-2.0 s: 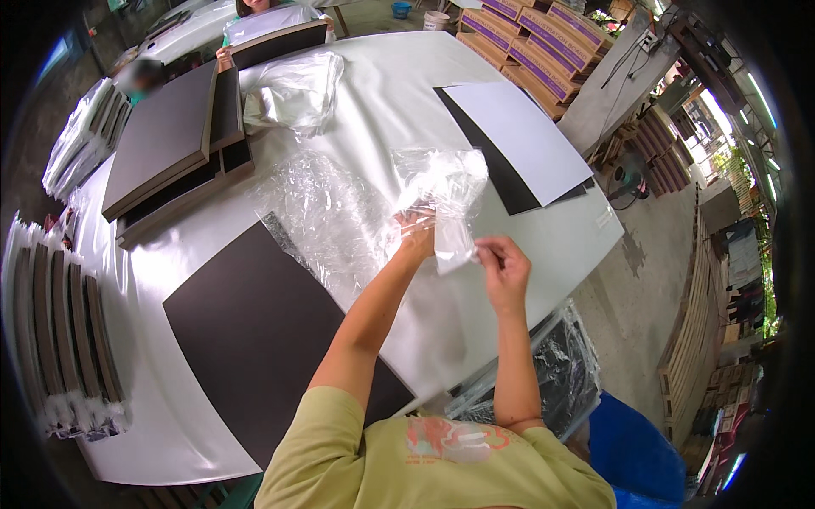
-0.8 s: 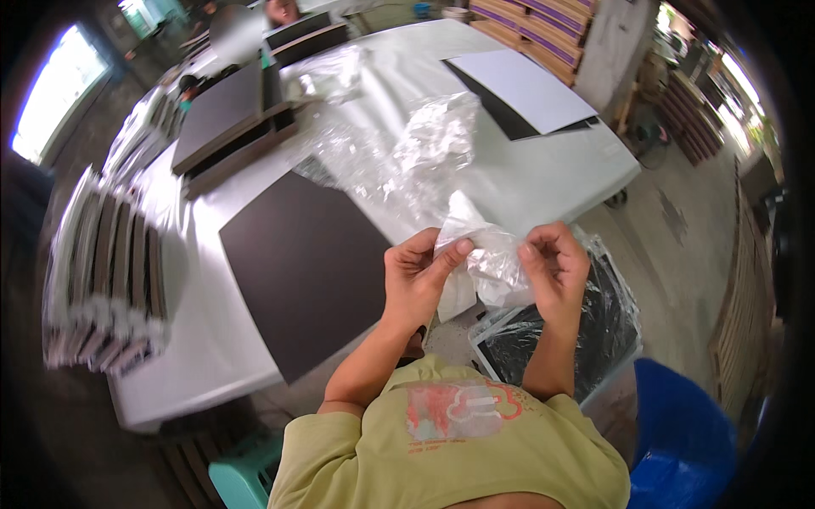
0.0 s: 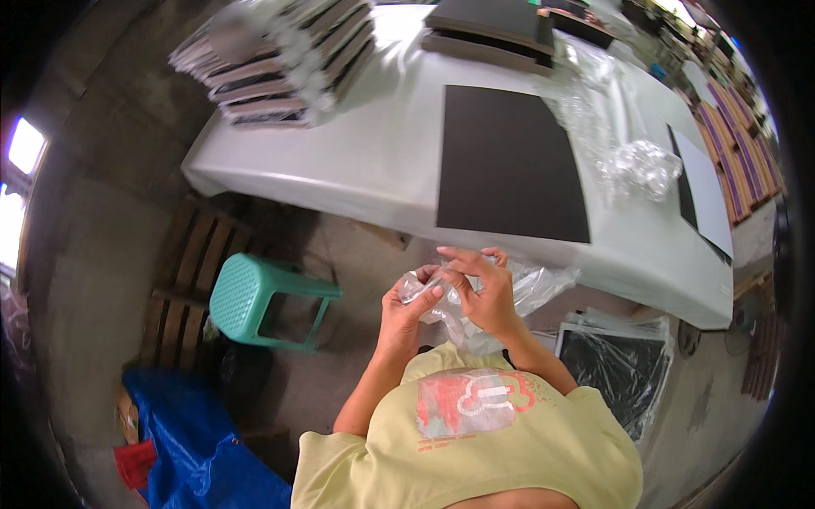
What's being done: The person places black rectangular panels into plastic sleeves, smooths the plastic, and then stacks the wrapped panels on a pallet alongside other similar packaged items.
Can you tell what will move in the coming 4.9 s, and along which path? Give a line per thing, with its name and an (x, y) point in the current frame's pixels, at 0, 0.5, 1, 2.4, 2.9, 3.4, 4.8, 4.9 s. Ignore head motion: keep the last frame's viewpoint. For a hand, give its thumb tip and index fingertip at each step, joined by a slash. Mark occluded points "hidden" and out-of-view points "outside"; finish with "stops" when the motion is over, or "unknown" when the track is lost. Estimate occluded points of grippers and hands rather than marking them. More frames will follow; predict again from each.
clear plastic sleeve: (478, 295) (353, 315) (382, 308) (498, 302) (502, 294) (532, 292) (477, 265) (482, 277)
left hand: (438, 285)/(435, 271) (337, 300)/(341, 292) (257, 280)/(268, 293) (505, 277)/(503, 271) (515, 292)/(514, 279) (448, 331)/(466, 314) (352, 189)/(378, 156) (433, 213)/(453, 187)
right hand: (451, 274)/(444, 254) (362, 296)/(369, 270) (532, 278)/(541, 276) (529, 284)/(534, 276) (556, 257)/(542, 273) (626, 238)/(616, 244) (577, 299)/(559, 275) (585, 284)/(570, 267)

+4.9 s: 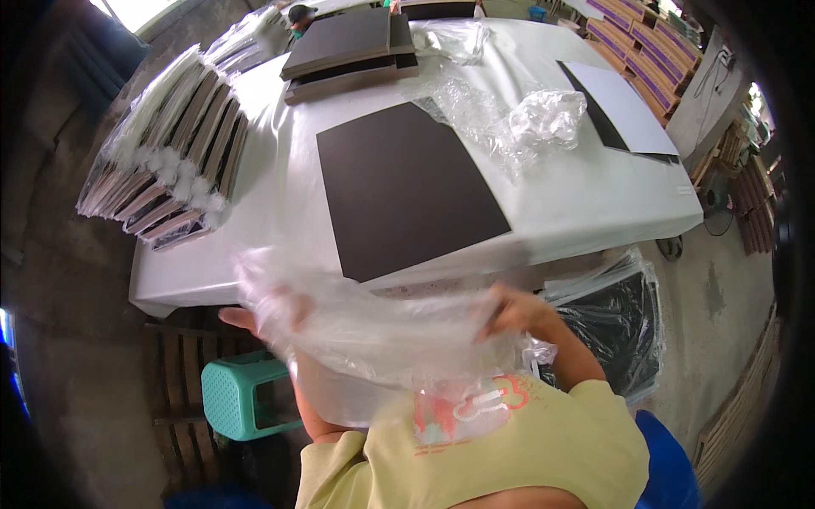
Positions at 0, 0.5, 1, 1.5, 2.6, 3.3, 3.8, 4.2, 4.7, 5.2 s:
black and white panel: (407, 188) (407, 188) (407, 188) (407, 188) (397, 217) (366, 129) (362, 83) (404, 209) (427, 231) (426, 233)
clear plastic sleeve: (388, 333) (491, 279) (407, 287) (422, 280) (404, 309) (272, 85) (329, 40) (371, 144) (413, 175) (410, 173)
clear plastic sleeve: hidden hidden hidden hidden hidden (298, 259) (339, 249) (303, 326) (330, 329) (327, 278)
left hand: (310, 302)/(326, 261) (345, 351)/(384, 315) (269, 306)/(280, 270) (353, 317)/(346, 305) (333, 325)/(334, 316) (185, 132)/(194, 120) (267, 139)/(259, 135) (337, 221)/(318, 203) (392, 264)/(359, 232) (385, 227)/(379, 213)
right hand: (509, 286)/(489, 274) (628, 242)/(601, 190) (521, 334)/(492, 287) (512, 233)/(516, 215) (508, 280)/(510, 264) (597, 96)/(582, 71) (493, 94)/(506, 99) (485, 187)/(493, 170) (499, 220)/(501, 215) (480, 218)/(480, 211)

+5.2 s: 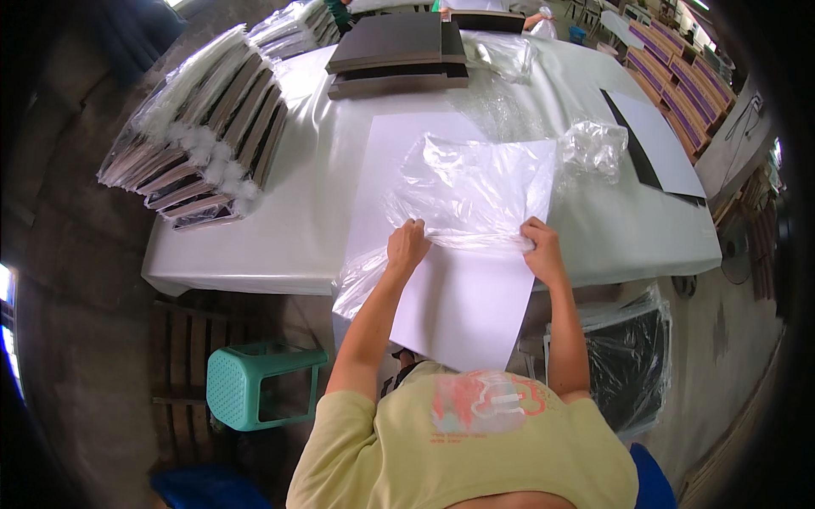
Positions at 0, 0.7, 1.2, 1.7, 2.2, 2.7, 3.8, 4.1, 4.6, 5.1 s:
black and white panel: (471, 252) (458, 270) (450, 276) (526, 254) (615, 371) stops
clear plastic sleeve: (474, 193) (455, 251) (447, 276) (521, 253) (613, 371) stops
clear plastic sleeve: (359, 282) hidden hidden hidden (473, 356) (487, 327) (444, 301) (416, 306) (381, 339) (452, 305)
left hand: (425, 238)/(420, 223) (338, 330)/(334, 312) (330, 369)/(334, 359) (364, 387)/(365, 387) (438, 317)/(448, 302) (391, 265)/(453, 223) (436, 274)/(446, 273) (307, 299)/(319, 300) (424, 304)/(384, 255) (445, 258)/(446, 262)
right hand: (525, 243)/(527, 236) (557, 325)/(553, 317) (588, 318)/(586, 316) (580, 315)/(585, 304) (598, 443)/(600, 445) (600, 350)/(612, 341) (467, 257)/(464, 242) (508, 244)/(504, 225) (469, 270)/(474, 249) (466, 259)/(462, 276)

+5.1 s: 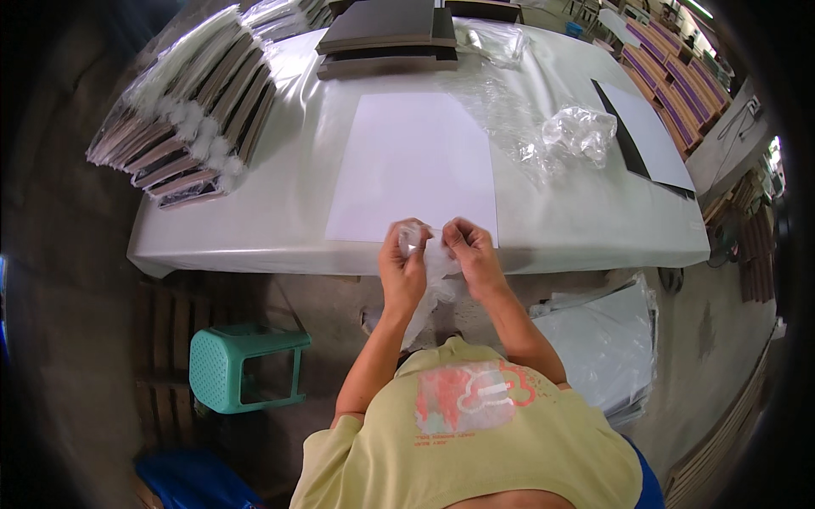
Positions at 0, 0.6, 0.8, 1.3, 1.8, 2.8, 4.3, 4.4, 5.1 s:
black and white panel: (415, 165) (415, 165) (415, 165) (415, 165) (415, 165) (416, 165) (417, 106) (417, 103) (409, 84)
clear plastic sleeve: (430, 274) (457, 316) (372, 320) (454, 312) (403, 285) (413, 248) (396, 75) (396, 76) outside
clear plastic sleeve: hidden hidden hidden hidden hidden hidden (323, 224) (325, 221) (276, 167)
left hand: (424, 224)/(424, 230) (296, 383)/(331, 359) (212, 338)/(240, 278) (344, 290)/(347, 263) (276, 293)/(274, 240) (334, 240)/(331, 226) (273, 84)/(268, 84) (277, 83)/(269, 83) (228, 17)/(225, 20)
right hand: (445, 227)/(441, 245) (609, 197)/(592, 200) (548, 267)/(519, 254) (600, 260)/(572, 231) (553, 256)/(533, 243) (496, 246)/(506, 227) (552, 94)/(561, 98) (548, 97)/(558, 102) (589, 23)/(600, 25)

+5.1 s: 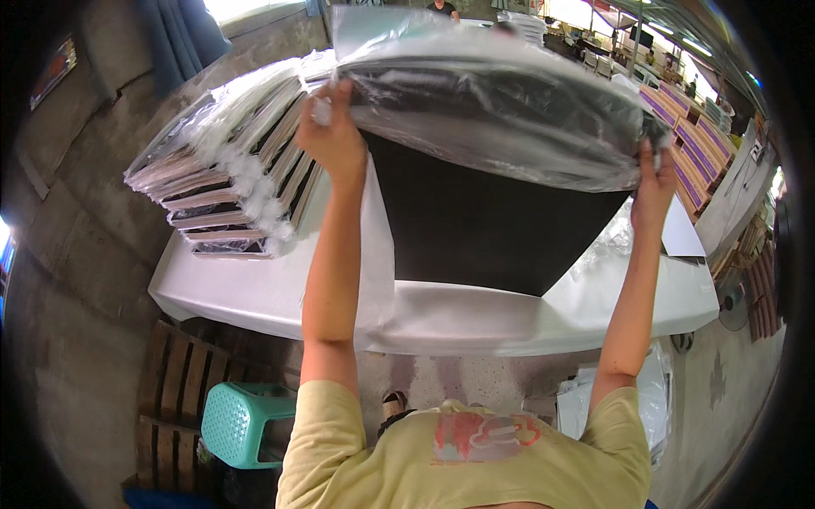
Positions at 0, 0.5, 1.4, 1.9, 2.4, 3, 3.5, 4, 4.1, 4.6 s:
black and white panel: (484, 185) (482, 180) (480, 184) (477, 243) (470, 332) (480, 336) (480, 317) (584, 311) (604, 368) (595, 429)
clear plastic sleeve: (494, 108) (482, 90) (485, 120) (480, 187) (475, 290) (477, 337) (478, 317) (582, 311) (602, 368) (595, 429)
clear plastic sleeve: (376, 261) (378, 261) (391, 287) (353, 326) (347, 358) (342, 385) (382, 411) (377, 390) (397, 393) (570, 370)
left hand: (341, 86)/(332, 86) (334, 80)/(330, 80) (347, 136)/(341, 137) (407, 280)/(385, 202) (395, 338)/(387, 317) (356, 433)/(361, 420) (386, 355)/(381, 359) (417, 397)/(412, 402) (449, 388)/(445, 393) (594, 288)/(587, 290)
right hand: (645, 144)/(650, 140) (619, 161)/(620, 152) (613, 170)/(603, 168) (580, 241)/(588, 215) (561, 322)/(567, 332) (557, 428)/(559, 426) (535, 358)/(541, 348) (595, 424)/(603, 415) (602, 455)/(608, 448) (586, 483)/(591, 486)

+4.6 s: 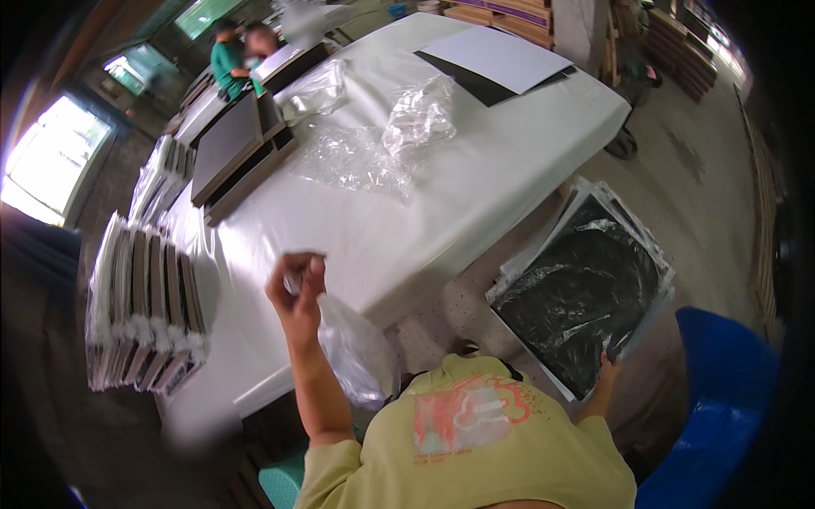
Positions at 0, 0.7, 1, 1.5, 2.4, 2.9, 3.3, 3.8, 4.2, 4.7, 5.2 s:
black and white panel: (581, 293) (594, 264) (594, 264) (594, 264) (594, 264) (594, 264) (594, 264) (594, 264) (594, 264) hidden hidden
clear plastic sleeve: (581, 293) (594, 264) (594, 264) (594, 264) (594, 264) (594, 264) (594, 264) (594, 264) (594, 264) hidden hidden
clear plastic sleeve: (354, 350) (388, 265) (505, 218) (477, 186) (456, 153) (471, 161) (455, 160) (453, 156) (444, 153) hidden hidden
crumpled bundle of plastic sleeves: (420, 117) (420, 117) (420, 117) (412, 111) (449, 129) (445, 125) (417, 124) (410, 114) (397, 106) (401, 100) (379, 120)
wrinkled transparent plastic film: (350, 159) (350, 159) (350, 159) (350, 159) (350, 159) (350, 159) (350, 159) (350, 159) (350, 159) (350, 159) (348, 216)
left hand: (317, 260)/(320, 263) (280, 244)/(300, 219) (426, 204)/(426, 193) (411, 149)/(412, 131) (424, 147)/(427, 142) (419, 126)/(414, 128) (419, 128)/(412, 139) (443, 135)/(434, 124) (436, 140)/(423, 123) (412, 243)/(409, 229) (390, 290)/(351, 271)
right hand: (605, 352)/(614, 349) (426, 265)/(422, 230) (556, 198)/(548, 183) (518, 200)/(504, 178) (451, 127)/(469, 123) (458, 150)/(470, 146) (433, 149)/(445, 137) (456, 152)/(456, 139) (492, 210)/(492, 183) (444, 137)/(443, 113) (402, 219)/(395, 202)

